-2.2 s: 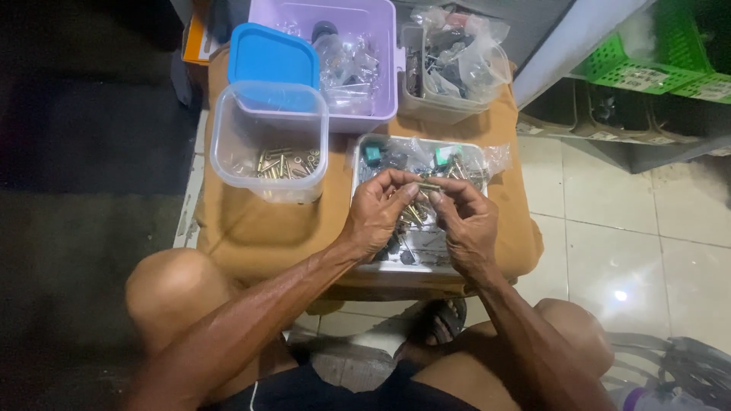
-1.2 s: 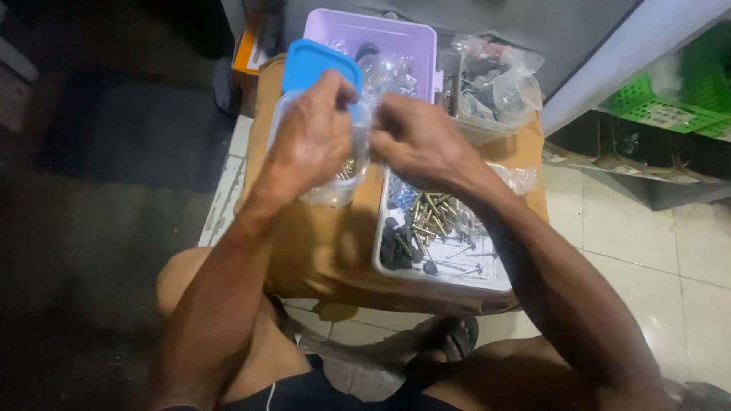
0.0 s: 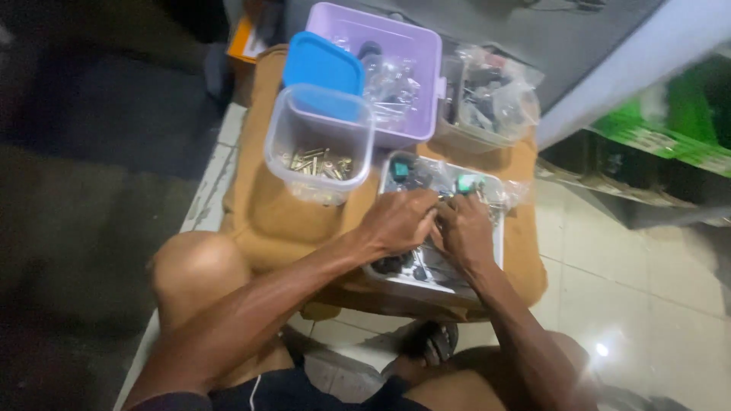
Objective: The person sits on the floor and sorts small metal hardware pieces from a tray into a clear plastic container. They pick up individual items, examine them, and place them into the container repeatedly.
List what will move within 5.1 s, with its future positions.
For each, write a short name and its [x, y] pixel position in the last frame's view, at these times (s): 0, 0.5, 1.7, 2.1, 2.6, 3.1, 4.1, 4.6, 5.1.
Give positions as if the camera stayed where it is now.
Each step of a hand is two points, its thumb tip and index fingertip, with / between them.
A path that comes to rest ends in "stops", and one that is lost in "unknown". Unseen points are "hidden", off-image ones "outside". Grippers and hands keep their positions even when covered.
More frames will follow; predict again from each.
brass-colored bolt: hidden [431, 208] [453, 206] [455, 203] [451, 206] [451, 203] [459, 206] [455, 201] [461, 206]
left hand: [430, 219]/[431, 215] [421, 217]/[427, 210] [441, 203]/[444, 195] [441, 197]/[439, 196] [437, 193]/[437, 191] [438, 192]/[439, 189] [454, 198]/[452, 198] [445, 187]/[438, 192] [453, 204]/[454, 196]
right hand: [432, 221]/[440, 216] [436, 213]/[437, 210] [468, 203]/[457, 218] [476, 202]/[462, 201] [466, 206]/[458, 214] [464, 206]/[465, 203] [463, 213]/[461, 202] stops

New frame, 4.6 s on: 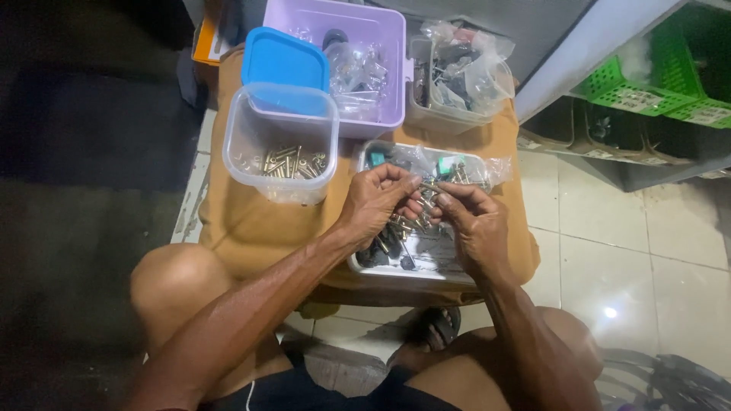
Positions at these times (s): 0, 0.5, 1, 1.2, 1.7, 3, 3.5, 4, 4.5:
brass-colored bolt: [431, 188] [436, 193] [425, 181] [364, 144] [293, 113] hidden hidden hidden hidden
brass-colored bolt: hidden hidden hidden hidden hidden hidden [404, 188] [418, 189] [421, 185]
left hand: [417, 176]/[413, 180] [426, 193]/[428, 183] [359, 108]/[366, 109] [301, 132]/[295, 138] [289, 121]/[291, 127] [414, 203]/[412, 202] [397, 199]/[398, 196] [407, 196]/[417, 197] [404, 195]/[416, 197]
right hand: [442, 196]/[443, 185] [443, 199]/[441, 190] [433, 190]/[435, 175] [377, 151]/[377, 135] [308, 115]/[300, 106] [409, 208]/[414, 203] [414, 195]/[412, 190] [435, 175]/[425, 167] [431, 179]/[429, 179]

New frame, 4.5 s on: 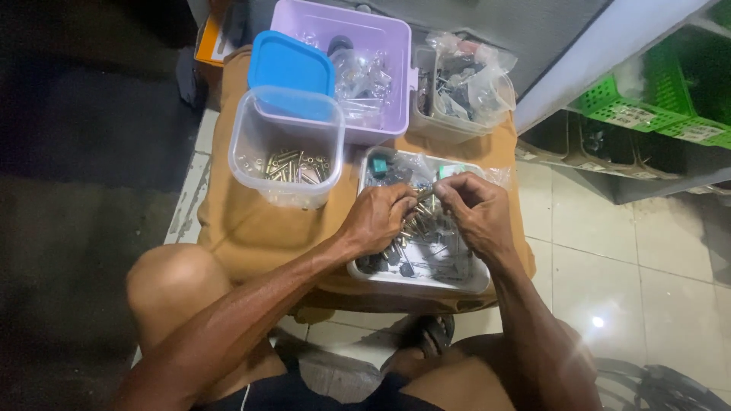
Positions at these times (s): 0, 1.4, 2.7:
left hand: [407, 202]/[419, 204] [420, 202]/[430, 207] [421, 190]/[410, 206]
right hand: [435, 187]/[434, 187] [448, 181]/[442, 165] [429, 211]/[429, 204]

